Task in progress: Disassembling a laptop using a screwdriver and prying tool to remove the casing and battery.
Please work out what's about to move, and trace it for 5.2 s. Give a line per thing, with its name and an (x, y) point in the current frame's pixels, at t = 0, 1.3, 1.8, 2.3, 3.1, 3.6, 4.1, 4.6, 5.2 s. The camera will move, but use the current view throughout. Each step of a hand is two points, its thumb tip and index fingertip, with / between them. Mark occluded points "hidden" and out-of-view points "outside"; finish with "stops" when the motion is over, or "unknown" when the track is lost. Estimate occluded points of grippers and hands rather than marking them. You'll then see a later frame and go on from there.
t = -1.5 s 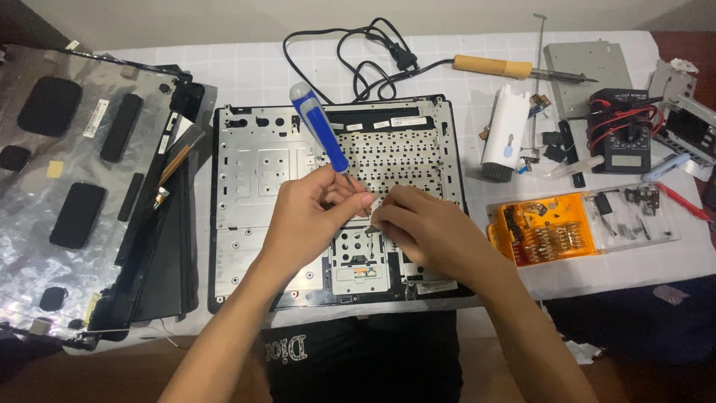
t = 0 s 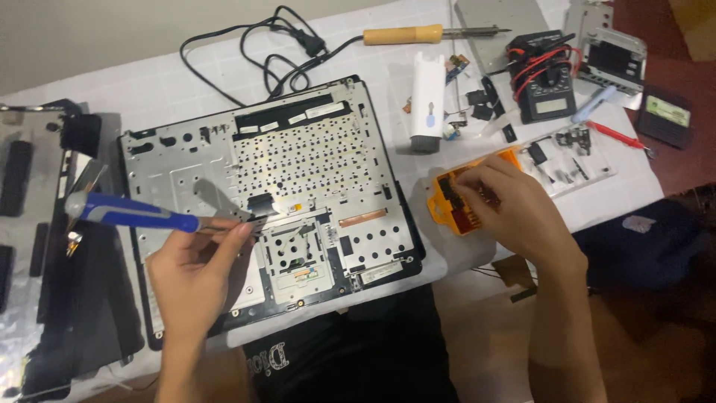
blue and grey screwdriver: (162, 218) (216, 207) (220, 193) (227, 194) (237, 197) (245, 195) (231, 187) (233, 184) (249, 174)
left hand: (246, 229)/(236, 224) (258, 229)/(248, 230) (261, 230)/(252, 227) (260, 230)/(256, 223) (261, 232)/(256, 231) (261, 231)/(256, 225) (247, 235)/(242, 222) (250, 242)/(253, 237) (251, 246)/(250, 244)
right hand: (463, 189)/(458, 191) (218, 236)/(228, 220) (238, 238)/(224, 216) (229, 228)/(217, 216) (239, 231)/(231, 216) (249, 233)/(244, 208) (238, 228)/(230, 220) (243, 226)/(225, 200) (255, 210)/(231, 177)

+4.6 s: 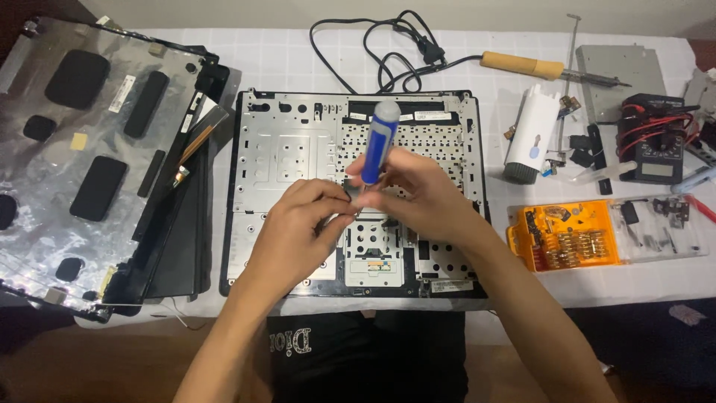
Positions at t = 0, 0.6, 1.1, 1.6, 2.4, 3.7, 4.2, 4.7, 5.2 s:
blue and grey screwdriver: (375, 159) (397, 154) (411, 122) (389, 167) (412, 168) (412, 168) (404, 170) (388, 201) (376, 247)
left hand: (348, 218)/(353, 215) (348, 222)/(347, 220) (339, 219)/(349, 211) (357, 210)/(357, 211) (413, 216)/(418, 212) (361, 196)/(365, 185) (352, 194)/(358, 185) (352, 204)/(343, 191) (387, 258)/(390, 213)
right hand: (358, 201)/(348, 172) (376, 190)/(368, 153) (394, 157)/(394, 112) (396, 178)/(386, 153) (429, 225)/(425, 223) (565, 228)/(558, 222) (442, 199)/(443, 174) (422, 201)/(414, 196) (383, 278)/(384, 279)

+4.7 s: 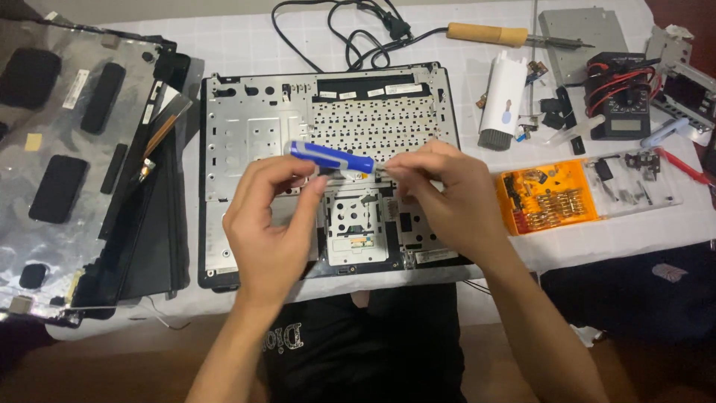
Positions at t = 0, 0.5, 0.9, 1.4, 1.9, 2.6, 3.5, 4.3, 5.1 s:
blue and grey screwdriver: (352, 162) (345, 212) (353, 215) (382, 243) (376, 231) (391, 249) (391, 247) (386, 245) (341, 214)
left hand: (322, 177)/(310, 163) (362, 228)/(361, 182) (367, 232)/(366, 186) (382, 255)/(386, 218) (388, 248)/(376, 206) (391, 263)/(387, 236) (389, 271)/(412, 223) (385, 263)/(393, 233) (356, 227)/(356, 194)
right hand: (394, 171)/(385, 165) (362, 253)/(363, 254) (364, 248)/(360, 243) (372, 255)/(384, 251) (373, 254)/(396, 257) (375, 260)/(370, 243) (374, 258)/(368, 244) (377, 260)/(382, 257) (366, 272)/(373, 260)

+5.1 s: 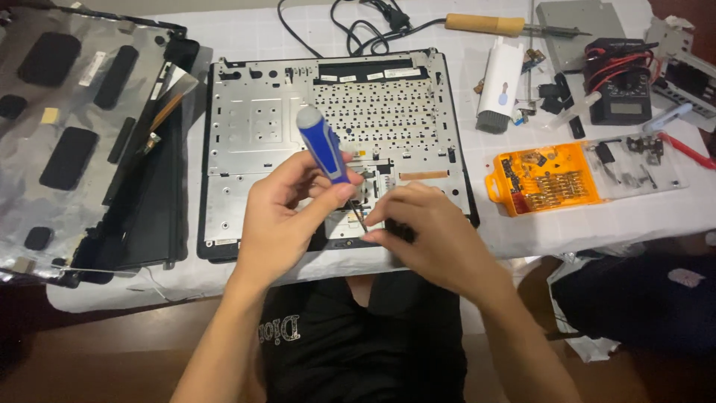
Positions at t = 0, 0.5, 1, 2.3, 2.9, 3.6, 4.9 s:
blue and grey screwdriver: (330, 159) (297, 169) (264, 154) (293, 166) (302, 173) (342, 192) (351, 182)
left hand: (348, 186)/(350, 157) (320, 187)/(312, 163) (283, 165)/(277, 147) (302, 186)/(307, 149) (319, 199)/(321, 162) (337, 219)/(353, 194) (355, 230)/(363, 187)
right hand: (360, 239)/(367, 229) (363, 229)/(368, 234) (510, 180)/(506, 189) (332, 221)/(331, 209) (330, 232)/(330, 218) (336, 238)/(349, 234) (344, 225)/(342, 227)

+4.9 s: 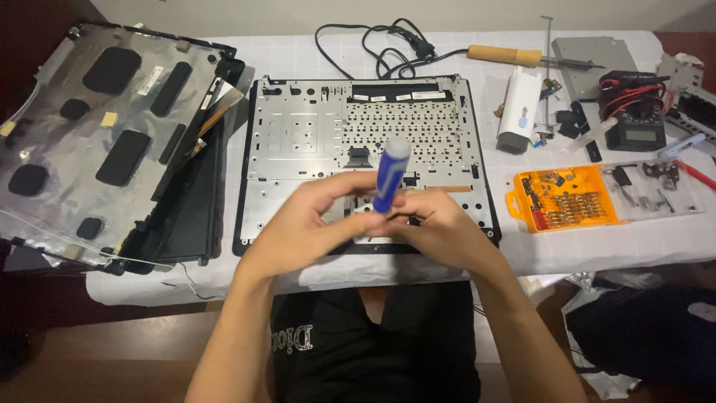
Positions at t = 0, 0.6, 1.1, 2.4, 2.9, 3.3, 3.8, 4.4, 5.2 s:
blue and grey screwdriver: (388, 186) (377, 194) (372, 184) (330, 151) (335, 147) (334, 147) (329, 142) (329, 145) (352, 168)
left hand: (395, 227)/(403, 188) (386, 229)/(382, 203) (380, 227)/(374, 215) (351, 191)/(354, 182) (355, 193)/(357, 184) (354, 193)/(357, 184) (348, 189)/(353, 178) (344, 185)/(351, 175) (365, 206)/(368, 197)
right hand: (376, 228)/(374, 229) (366, 243)/(378, 235) (363, 241)/(368, 227) (370, 237)/(369, 238) (372, 242)/(370, 253) (385, 235)/(376, 249) (357, 245)/(367, 248) (353, 250)/(361, 249) (558, 188)/(550, 188)

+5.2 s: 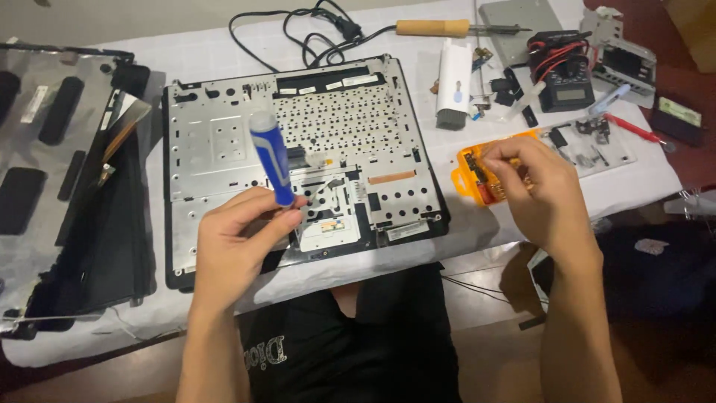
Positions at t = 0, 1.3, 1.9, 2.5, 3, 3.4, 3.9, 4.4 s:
blue and grey screwdriver: (277, 176) (255, 160) (256, 157) (251, 154) (251, 153) (251, 152) (266, 149) (287, 172)
metal touchpad bracket with button board: (326, 216) (326, 216) (304, 219) (306, 219) (311, 215) (317, 193) (309, 163) (318, 154)
left hand: (298, 214)/(301, 204) (281, 201)/(284, 198) (277, 197)/(281, 180) (275, 188)/(275, 179) (275, 188)/(275, 179) (278, 189)/(276, 180) (280, 196)/(281, 184) (281, 199)/(281, 185)
right hand: (495, 162)/(488, 163) (359, 232)/(349, 210) (329, 249)/(322, 229) (325, 252)/(335, 226) (332, 250)/(331, 226) (349, 230)/(332, 202) (353, 184)/(340, 175) (349, 191)/(347, 166)

